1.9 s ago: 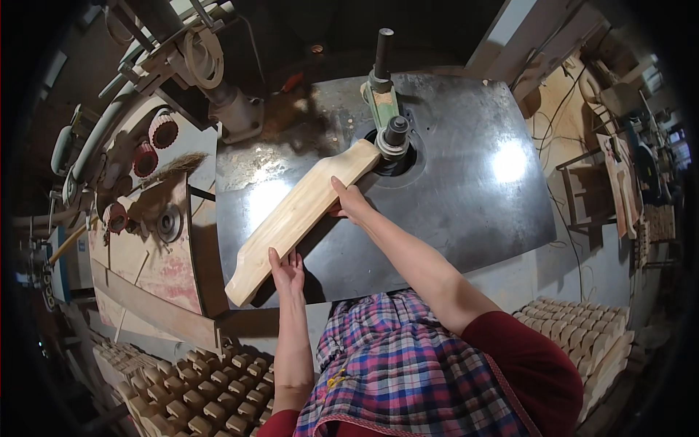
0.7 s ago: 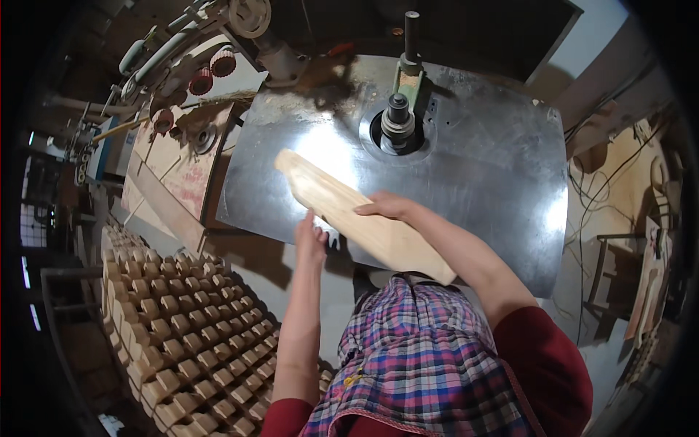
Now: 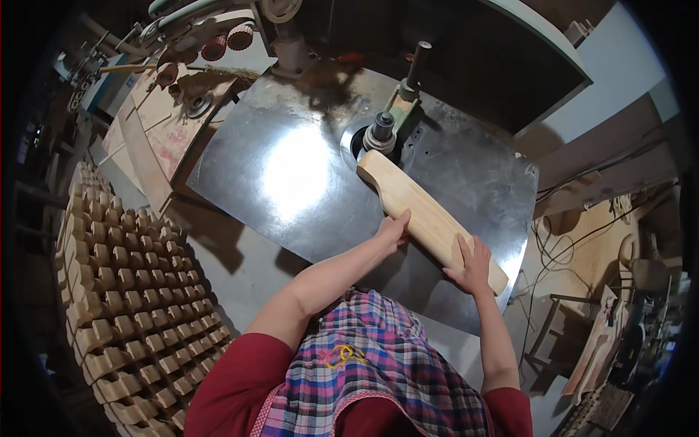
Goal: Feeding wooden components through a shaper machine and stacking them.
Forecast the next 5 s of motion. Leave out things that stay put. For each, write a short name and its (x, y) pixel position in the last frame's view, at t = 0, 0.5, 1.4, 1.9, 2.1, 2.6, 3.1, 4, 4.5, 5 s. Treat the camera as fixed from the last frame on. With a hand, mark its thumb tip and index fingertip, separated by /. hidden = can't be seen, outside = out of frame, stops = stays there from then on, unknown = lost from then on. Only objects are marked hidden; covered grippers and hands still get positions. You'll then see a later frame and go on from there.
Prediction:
shaped pale wooden board with tapered ends: (430, 221) (409, 200) (297, 177) (279, 162) (277, 158) (246, 191) (142, 288) (87, 312) (51, 295) (68, 304)
left hand: (398, 209)/(400, 218) (376, 186)/(378, 200) (249, 179)/(258, 183) (237, 170)/(248, 174) (248, 165)/(259, 166) (198, 208)/(210, 198) (143, 301)/(146, 279) (75, 284)/(78, 271) (47, 312)/(44, 313) (105, 372)/(105, 372)
right hand: (448, 271)/(460, 237) (428, 241)/(435, 208) (334, 176)/(325, 192) (314, 155)/(311, 172) (312, 154)/(308, 170) (256, 211)/(258, 208) (200, 299)/(170, 283) (90, 249)/(63, 250) (61, 283)/(55, 268) (71, 301)/(72, 290)

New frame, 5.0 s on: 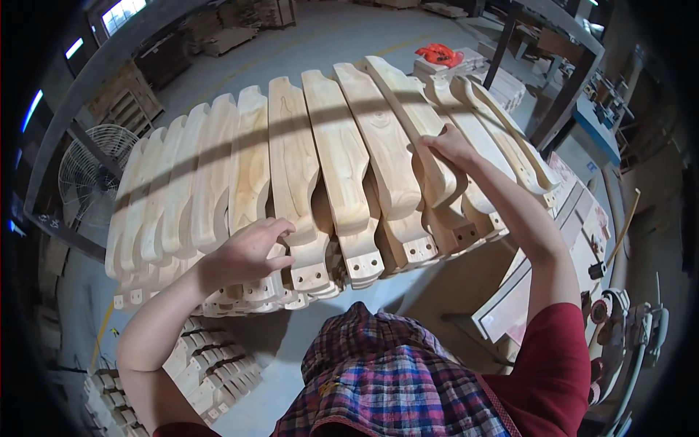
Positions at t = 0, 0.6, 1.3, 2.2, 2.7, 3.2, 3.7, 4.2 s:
left hand: (288, 255)/(288, 233) (337, 245)/(336, 228) (316, 344)/(310, 334) outside outside outside outside outside
right hand: (420, 141)/(434, 140) (418, 144)/(438, 144) (436, 178)/(444, 148) outside outside outside outside unknown

